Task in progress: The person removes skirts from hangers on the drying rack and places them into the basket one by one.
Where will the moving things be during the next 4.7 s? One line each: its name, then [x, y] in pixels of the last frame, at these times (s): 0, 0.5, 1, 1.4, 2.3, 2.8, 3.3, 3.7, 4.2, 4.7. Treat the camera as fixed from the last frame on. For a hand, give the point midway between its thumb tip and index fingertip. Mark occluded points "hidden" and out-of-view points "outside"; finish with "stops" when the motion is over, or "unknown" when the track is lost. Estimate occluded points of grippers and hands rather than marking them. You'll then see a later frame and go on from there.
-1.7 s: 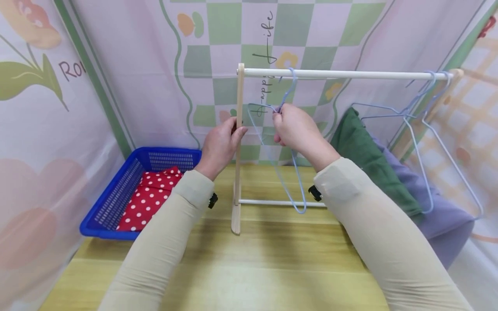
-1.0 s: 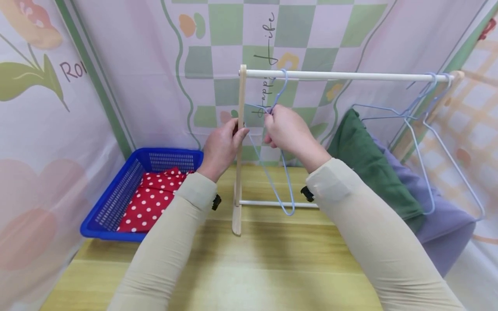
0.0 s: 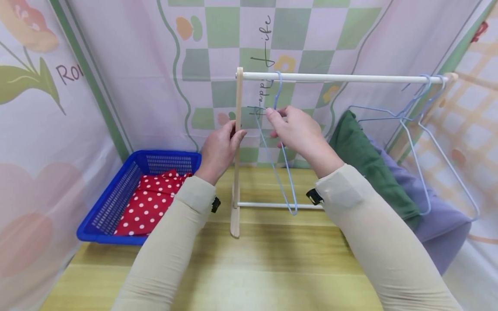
light blue wire hanger: [398, 145] [398, 145] [398, 145] [398, 145] hidden hidden [379, 143] [371, 143] [363, 143] [354, 143]
green skirt: [369, 162] [369, 162] [369, 162] [369, 162] [369, 162] [357, 177] [351, 184] [343, 183] [337, 182] [331, 181]
right hand: [282, 112] [309, 111] [367, 102] [402, 109] unknown

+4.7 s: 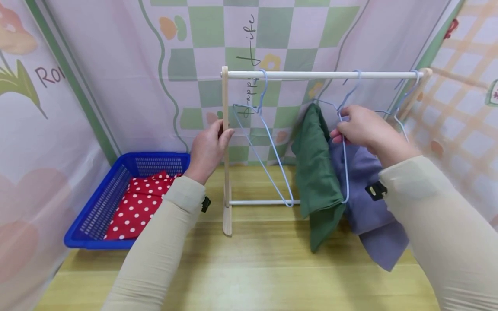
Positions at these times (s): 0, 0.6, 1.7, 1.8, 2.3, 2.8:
light blue wire hanger: [338, 138] [330, 140] [320, 141] [317, 141] [310, 143] [303, 144]
green skirt: [318, 176] [313, 177] [306, 179] [303, 180] [298, 181] [290, 182]
right hand: [351, 117] [343, 117] [331, 116] [328, 116] [318, 118] [309, 119]

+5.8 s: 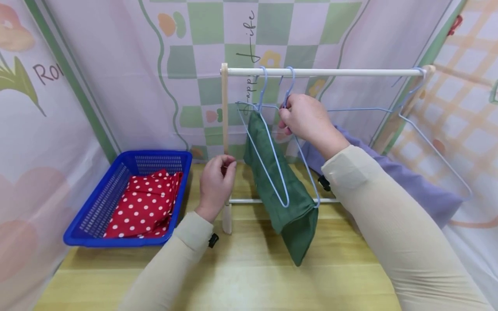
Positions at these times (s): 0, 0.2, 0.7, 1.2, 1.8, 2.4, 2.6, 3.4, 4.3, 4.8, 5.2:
green skirt: [282, 185] [282, 185] [282, 185] [283, 185] [278, 186] [276, 187] [275, 187] [272, 189] [270, 191] [269, 194] [269, 196]
left hand: [245, 161] [254, 171] [265, 182] [267, 182] [259, 174] [259, 173] [259, 174] [257, 182] [254, 192] [251, 196] [250, 201]

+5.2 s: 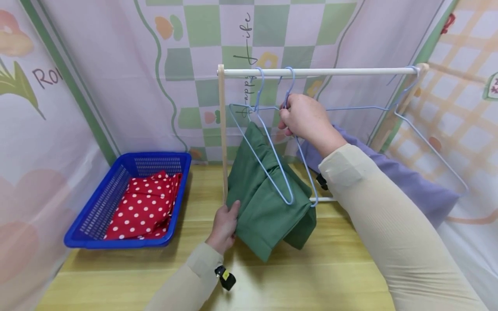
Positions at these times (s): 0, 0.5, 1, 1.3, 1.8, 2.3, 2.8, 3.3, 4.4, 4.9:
light blue wire hanger: [289, 143] [290, 143] [290, 143] [290, 142] [292, 142] [292, 142] [293, 141] [296, 141] [300, 141] [300, 141]
green skirt: [268, 196] [265, 201] [260, 203] [256, 202] [249, 200] [242, 196] [235, 194] [225, 204] [168, 205] [175, 201]
left hand: [249, 201] [240, 209] [227, 211] [218, 213] [204, 210] [187, 205] [169, 191] [147, 182] [137, 140] [162, 122]

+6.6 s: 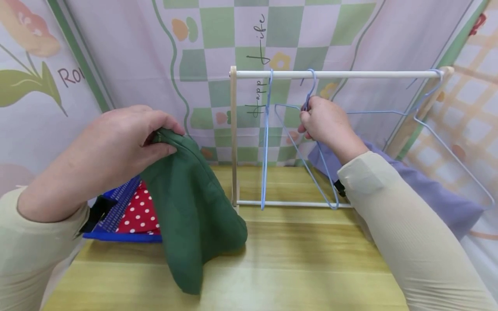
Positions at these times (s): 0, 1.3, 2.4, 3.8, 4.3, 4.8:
green skirt: [191, 207] [200, 196] [161, 202] [171, 178] [159, 173] [177, 150]
left hand: [188, 145] [183, 119] [186, 119] [171, 97] [166, 95] [169, 80]

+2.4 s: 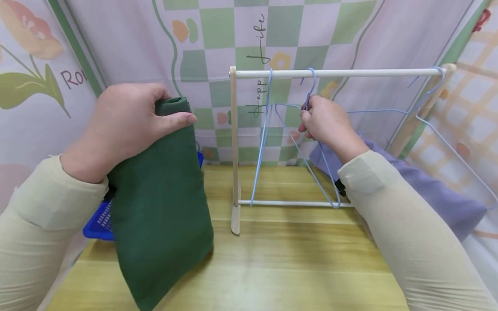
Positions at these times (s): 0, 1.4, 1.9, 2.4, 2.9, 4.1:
green skirt: [161, 202] [171, 178] [160, 173] [177, 150] [179, 148] [146, 177]
left hand: [186, 119] [171, 97] [165, 96] [169, 80] [165, 81] [94, 127]

